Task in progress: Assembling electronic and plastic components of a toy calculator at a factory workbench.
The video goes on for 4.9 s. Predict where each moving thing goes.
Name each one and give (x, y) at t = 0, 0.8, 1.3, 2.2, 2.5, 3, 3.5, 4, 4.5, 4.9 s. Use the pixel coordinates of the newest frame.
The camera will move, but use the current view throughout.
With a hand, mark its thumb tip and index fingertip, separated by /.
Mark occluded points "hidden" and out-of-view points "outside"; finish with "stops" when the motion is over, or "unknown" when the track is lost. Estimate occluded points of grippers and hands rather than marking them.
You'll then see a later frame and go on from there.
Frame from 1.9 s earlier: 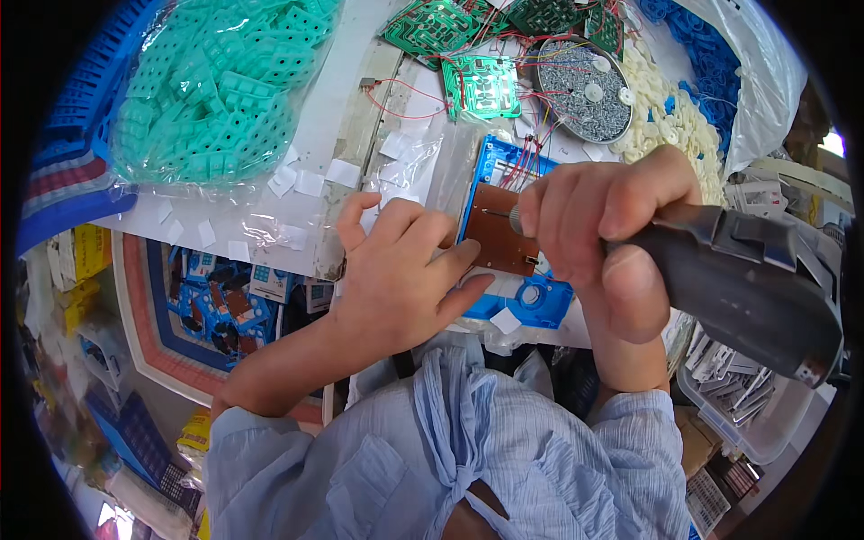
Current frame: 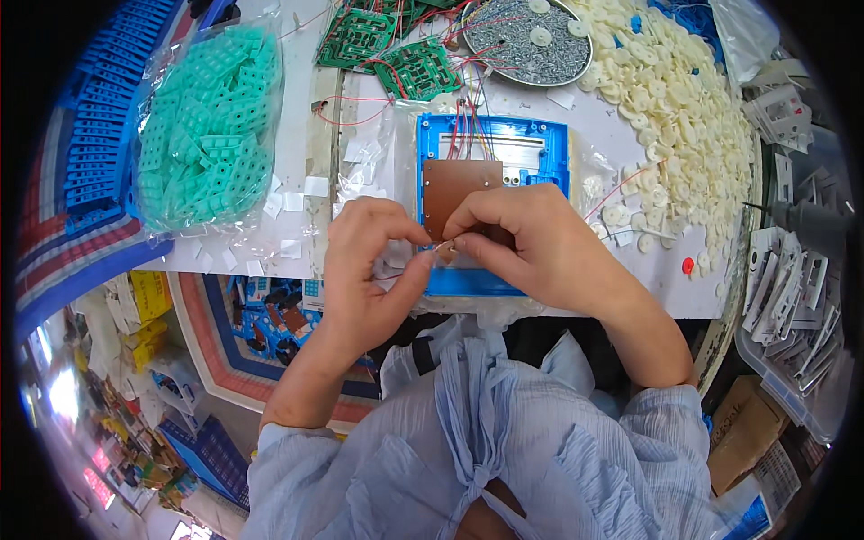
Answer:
small brown circuit board with red wire: (444, 251) (454, 243) (454, 237) (456, 239) (463, 249) (451, 265) (452, 259) (452, 260) (475, 260) (477, 258)
left hand: (430, 260)/(429, 249) (439, 260)/(438, 252) (438, 249)/(441, 241) (436, 255)/(438, 252) (444, 263)/(446, 258) (398, 284)/(401, 274) (439, 279)/(439, 272) (443, 284)/(443, 280) (462, 270)/(463, 268) (459, 271)/(464, 266)
right hand: (463, 243)/(456, 234) (477, 237)/(475, 228) (476, 233)/(476, 226) (475, 239)/(477, 227) (484, 249)/(476, 231) (481, 269)/(471, 261) (481, 265)/(487, 254) (478, 265)/(461, 245) (486, 272)/(493, 257) (482, 277)/(493, 263)

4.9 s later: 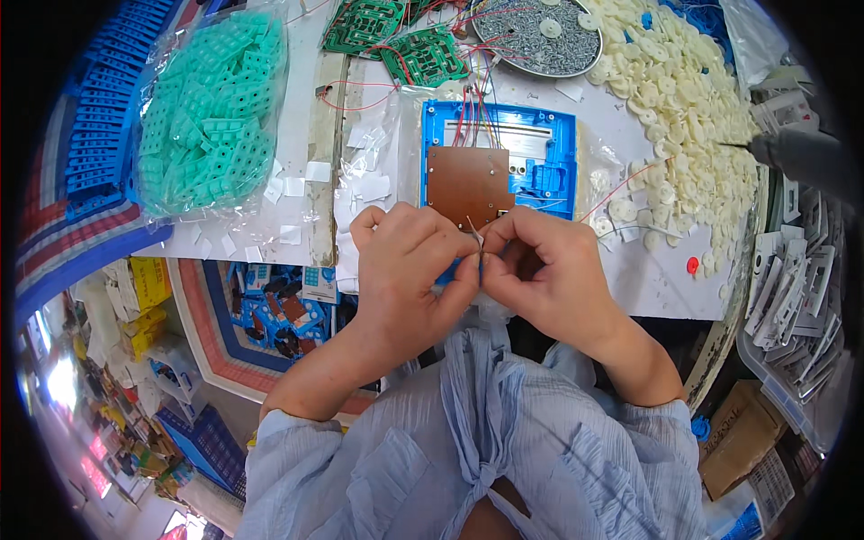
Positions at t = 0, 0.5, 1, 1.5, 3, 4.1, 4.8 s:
left hand: (462, 261)/(467, 256) (467, 266)/(473, 258) (460, 263)/(463, 249) (445, 251)/(450, 241) (451, 251)/(458, 220) (458, 256)/(451, 254) (460, 255)/(452, 254)
right hand: (485, 268)/(497, 253) (486, 275)/(497, 259) (487, 273)/(499, 259) (482, 263)/(495, 249) (494, 281)/(477, 256) (494, 274)/(485, 255) (498, 282)/(476, 255)

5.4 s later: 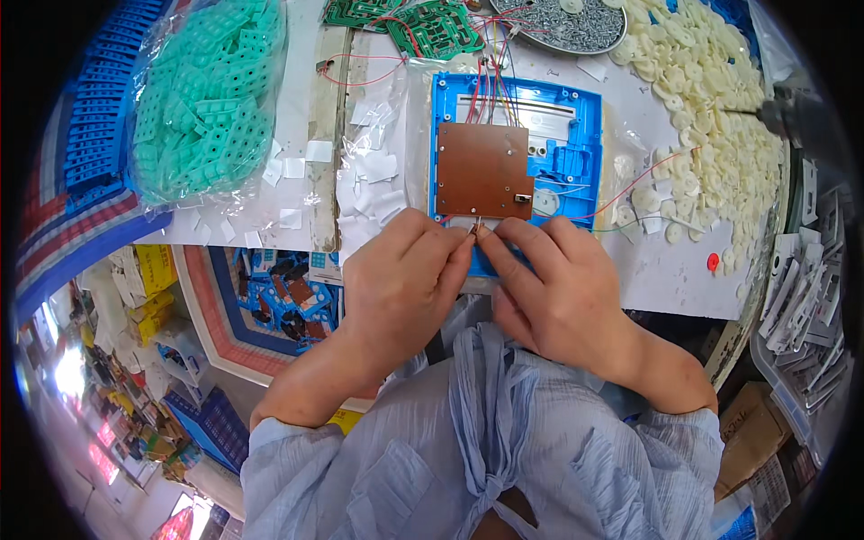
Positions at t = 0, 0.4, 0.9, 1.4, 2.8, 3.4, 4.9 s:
small brown circuit board with red wire: (475, 232) (475, 232) (467, 231) (452, 223) (464, 225) stops
left hand: (460, 241)/(461, 234) (463, 248)/(458, 244) (398, 257)/(393, 242) (413, 204)/(413, 207) (419, 256)/(449, 216) (504, 300)/(541, 275) (442, 94)/(434, 66)
right hand: (504, 292)/(492, 235) (486, 316)/(489, 238) (491, 307)/(479, 227) (498, 298)/(468, 227) (562, 299)/(563, 285) (569, 286)/(561, 272) (523, 110)/(526, 87)

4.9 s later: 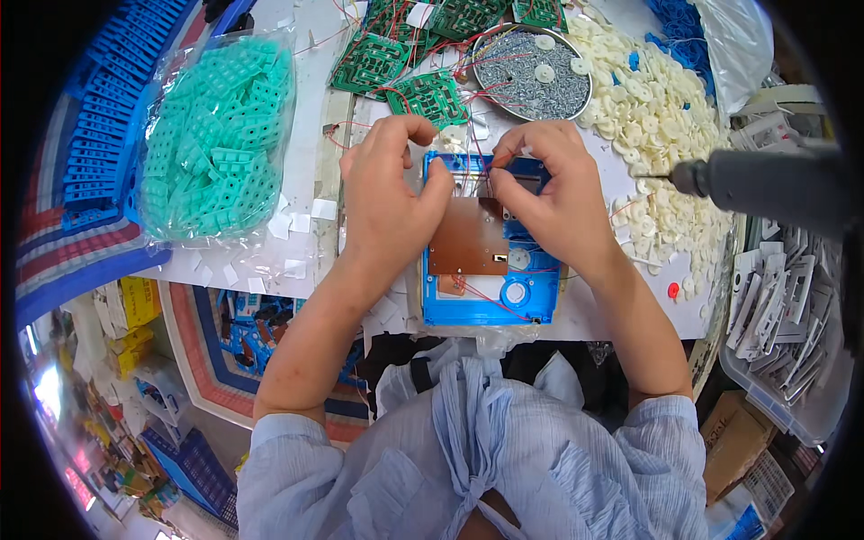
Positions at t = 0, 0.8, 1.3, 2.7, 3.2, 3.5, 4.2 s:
bunch of thin coloured wires: (470, 173) (473, 168) (486, 185) (504, 181) (520, 222) (517, 223) (525, 212)
left hand: (434, 163)/(428, 138) (450, 155)/(453, 111) (466, 177)/(460, 170) (493, 188)/(499, 173) (509, 205)/(510, 200) (505, 207)/(502, 204) (509, 202)/(489, 198)
right hand: (501, 178)/(505, 158) (493, 180)/(497, 166) (504, 192)/(515, 179) (526, 235)/(527, 222) (539, 249)/(545, 240) (534, 258)/(541, 247) (524, 220)/(532, 211)

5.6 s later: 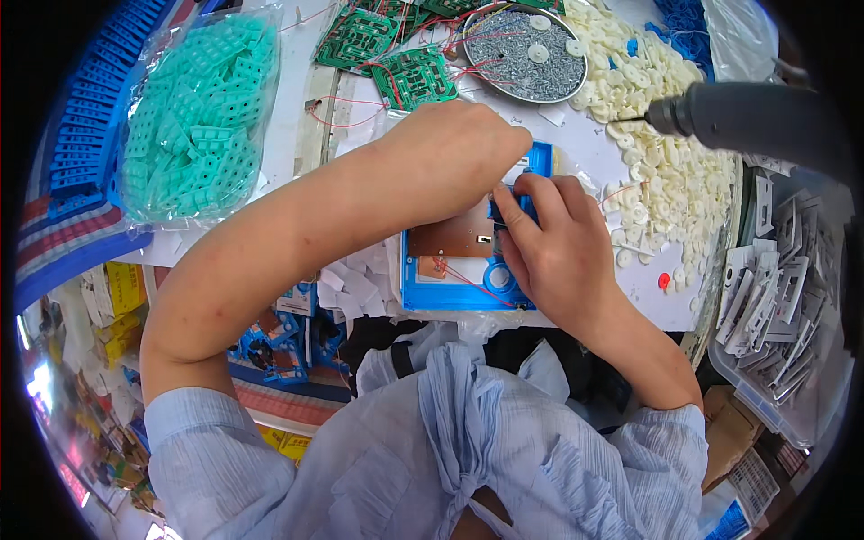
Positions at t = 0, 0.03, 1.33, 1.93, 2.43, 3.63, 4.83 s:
bunch of thin coloured wires: hidden hidden hidden (500, 205) hidden (432, 154) (455, 176)
left hand: (489, 163)/(491, 157) (488, 164)/(489, 157) (485, 167)/(485, 159) (475, 195)/(492, 185) (476, 204)/(494, 188) (423, 117)/(416, 108) (443, 189)/(441, 173)
right hand: (511, 235)/(505, 191) (511, 235)/(504, 191) (515, 234)/(507, 200) (526, 251)/(516, 210) (520, 246)/(507, 210) (553, 225)/(543, 195) (688, 74)/(693, 31)

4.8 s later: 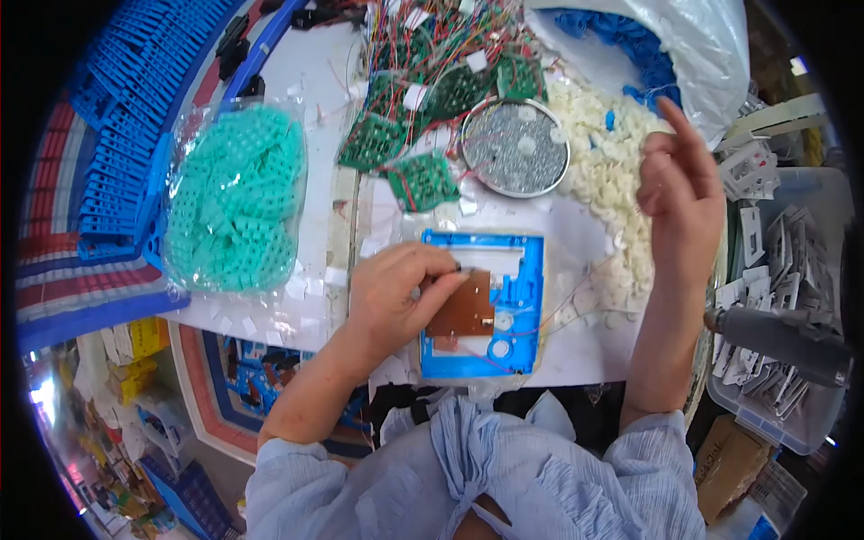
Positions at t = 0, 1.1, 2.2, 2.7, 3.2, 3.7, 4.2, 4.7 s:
bunch of thin coloured wires: (462, 270) (454, 275) (442, 257) (453, 263) (446, 255) (460, 258) (459, 256) (471, 283)
long black plastic part: hidden outside (491, 282) (478, 310) (476, 290) (471, 299) (474, 301) (482, 306)
left hand: (453, 280)/(451, 269) (441, 284)/(443, 275) (429, 253)/(437, 242) (436, 268)/(445, 255) (422, 281)/(416, 262) (451, 243)/(448, 233) (460, 234)/(457, 222) (449, 288)/(455, 277)
right hand: (649, 158)/(655, 109) outside (518, 306)/(509, 256) (510, 325)/(491, 279) (499, 313)/(497, 264) (501, 321)/(487, 271) (502, 319)/(493, 270) (511, 327)/(502, 277)

